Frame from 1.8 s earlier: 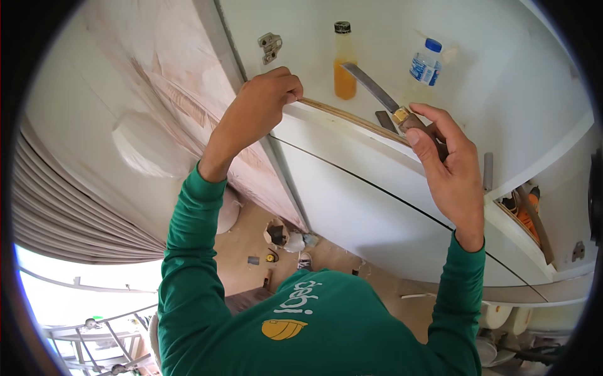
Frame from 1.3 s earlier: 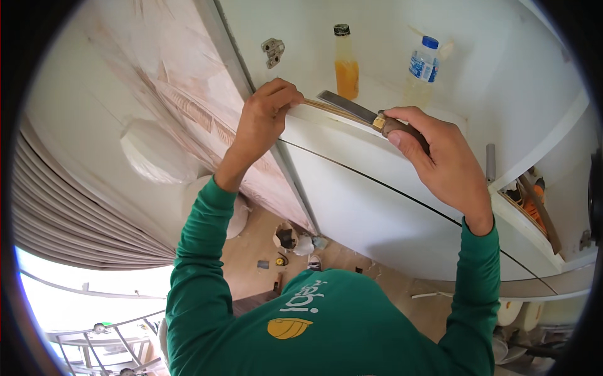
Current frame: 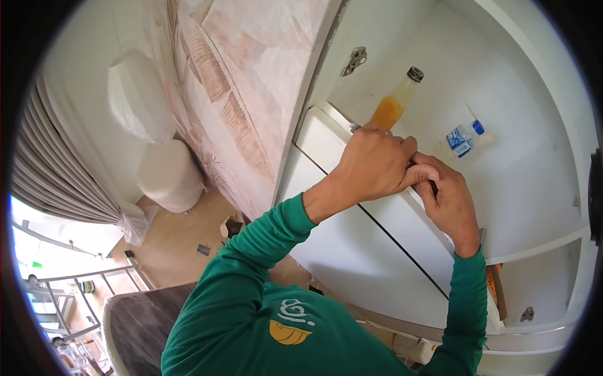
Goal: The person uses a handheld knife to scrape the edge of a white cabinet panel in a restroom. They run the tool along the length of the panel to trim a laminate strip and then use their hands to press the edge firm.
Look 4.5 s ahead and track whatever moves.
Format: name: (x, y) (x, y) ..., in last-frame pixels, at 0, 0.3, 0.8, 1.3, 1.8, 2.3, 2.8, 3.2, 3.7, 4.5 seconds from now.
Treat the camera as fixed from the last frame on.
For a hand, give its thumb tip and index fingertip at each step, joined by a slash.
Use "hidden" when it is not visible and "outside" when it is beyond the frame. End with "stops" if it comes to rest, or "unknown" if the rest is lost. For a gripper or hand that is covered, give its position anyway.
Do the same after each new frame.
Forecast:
wooden-handled knife with flat steel blade: (394, 153) (392, 153) (428, 140) (438, 161) (438, 165) (437, 162) (407, 158) (397, 156) (396, 155) (390, 141)
left hand: (434, 177)/(396, 159) (431, 175)/(396, 157) (336, 118)/(351, 111) (338, 114)/(342, 113) (326, 113)/(338, 117) (334, 109)/(344, 97) (371, 147)/(323, 107) (388, 145)/(329, 110) (381, 137)/(333, 115) (430, 165)/(415, 120)
right hand: (418, 179)/(410, 157) (414, 176)/(408, 155) (438, 159)/(438, 141) (444, 183)/(450, 163) (445, 187)/(454, 164) (444, 183)/(451, 163) (422, 176)/(423, 163) (413, 176)/(413, 157) (413, 171)/(413, 156) (421, 164)/(406, 148)

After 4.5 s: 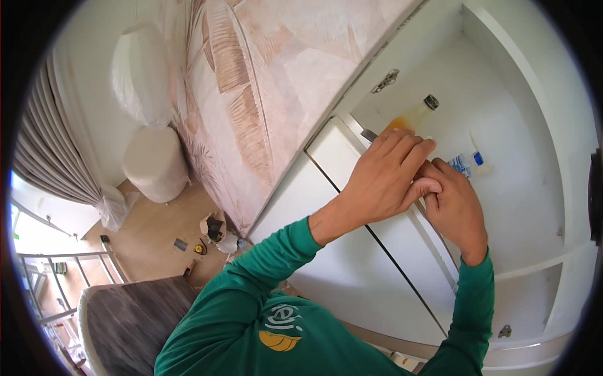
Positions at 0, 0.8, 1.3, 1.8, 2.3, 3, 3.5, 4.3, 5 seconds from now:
wooden-handled knife with flat steel blade: (403, 162) (386, 145) (404, 158) (392, 152) (385, 148) (395, 158) (396, 156) (402, 162) (409, 162)
left hand: (439, 189)/(431, 146) (428, 174)/(402, 151) (442, 191)/(417, 164) (434, 185)/(410, 158) (419, 170)/(399, 152) (432, 186)/(411, 161) (433, 190)/(413, 162) (434, 190)/(418, 166) (443, 197)/(427, 164)
right hand: (427, 186)/(415, 170) (408, 181)/(400, 171) (426, 187)/(417, 178) (415, 186)/(406, 177) (399, 180)/(396, 173) (414, 184)/(410, 176) (411, 183)/(411, 175) (412, 186)/(415, 181) (420, 190)/(421, 179)

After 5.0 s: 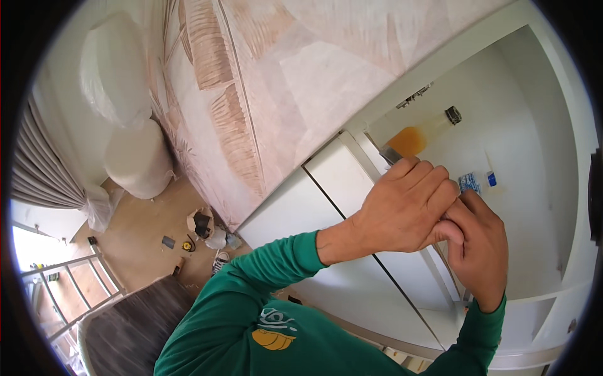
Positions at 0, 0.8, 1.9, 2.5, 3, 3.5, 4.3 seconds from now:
wooden-handled knife with flat steel blade: (424, 188) (416, 195) (397, 176) (440, 214) (429, 203) (424, 200) (400, 179)
left hand: (458, 234)/(445, 193) (445, 232)/(434, 199) (431, 210)/(416, 179) (330, 178)/(336, 172) (460, 252)/(456, 196) (460, 253)/(446, 196) (440, 240)/(423, 178)
right hand: (434, 221)/(436, 208) (423, 227)/(425, 208) (400, 205)/(406, 194) (445, 230)/(448, 208) (442, 224)/(444, 212) (439, 224)/(443, 213) (416, 210)/(419, 200)

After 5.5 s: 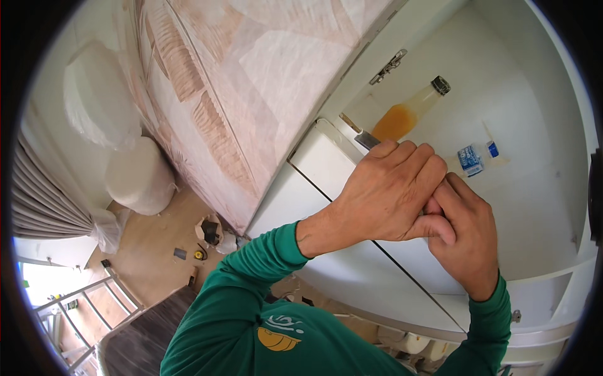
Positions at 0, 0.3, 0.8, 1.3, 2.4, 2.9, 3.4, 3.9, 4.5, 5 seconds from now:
wooden-handled knife with flat steel blade: (410, 177) (402, 170) (398, 162) (423, 180) (402, 170) (392, 161) (436, 163) (492, 212) (495, 217) (498, 223)
left hand: (452, 243)/(432, 175) (443, 239)/(425, 171) (448, 236)/(424, 166) (475, 239)/(444, 175) (440, 242)/(421, 168) (429, 228)/(409, 156) (384, 120)/(403, 99) (307, 111)/(316, 110) (335, 100)/(364, 101) (326, 95)/(349, 99)
right hand: (427, 209)/(432, 196) (415, 208)/(421, 192) (419, 204)/(424, 190) (447, 210)/(452, 197) (417, 211)/(417, 185) (404, 194)/(407, 172) (446, 181)/(444, 157) (496, 231)/(493, 201) (492, 235)/(493, 212) (495, 243)/(497, 217)

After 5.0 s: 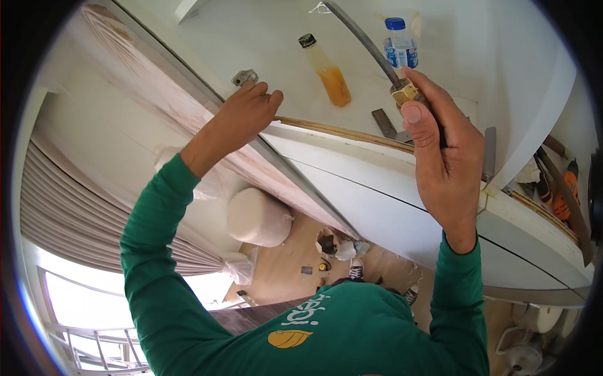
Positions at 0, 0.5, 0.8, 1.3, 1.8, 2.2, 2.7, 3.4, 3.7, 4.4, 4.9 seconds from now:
wooden-handled knife with flat steel blade: (397, 82) (398, 83) (402, 84) (351, 116) (321, 103) (318, 103) (306, 104) (304, 108) (303, 110) (298, 115) (306, 107)
left hand: (263, 112)/(271, 104) (231, 131)/(236, 120) (250, 120)/(252, 107) (269, 159)/(272, 153) (286, 143)/(264, 143) (324, 121)/(250, 140) (324, 109)/(241, 136) (315, 109)/(244, 135) (311, 108)/(243, 135) (300, 110)/(242, 137) (307, 112)/(246, 137)
right hand: (404, 105)/(409, 77) (403, 106)/(407, 80) (406, 108)/(410, 81) (364, 122)/(364, 103) (326, 102)/(327, 92) (326, 103)/(324, 92) (324, 101)/(317, 92) (324, 110)/(315, 97) (324, 113)/(312, 99) (320, 120)/(308, 103) (314, 112)/(310, 97)

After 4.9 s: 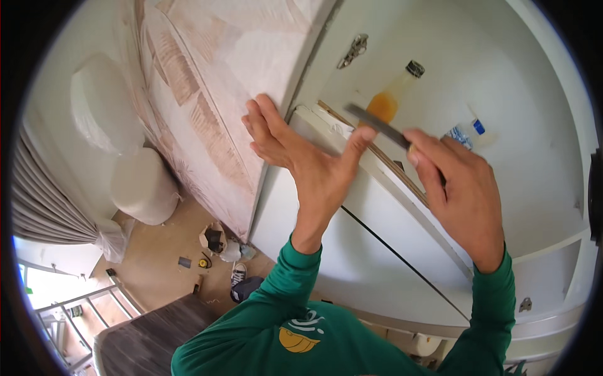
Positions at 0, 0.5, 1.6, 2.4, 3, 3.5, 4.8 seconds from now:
wooden-handled knife with flat steel blade: (401, 141) (379, 146) (442, 145) (446, 186) (413, 212) (273, 193) (256, 112)
left hand: (374, 135)/(260, 104) (375, 140)/(262, 102) (309, 137)/(284, 107) (276, 156)/(284, 145) (335, 268)/(340, 226) (280, 171)/(290, 192) (233, 123)/(221, 103)
right hand: (415, 158)/(412, 136) (394, 164)/(393, 139) (446, 166)/(447, 136) (450, 200)/(455, 189) (407, 243)/(423, 221) (291, 248)/(305, 227) (292, 100)/(251, 127)

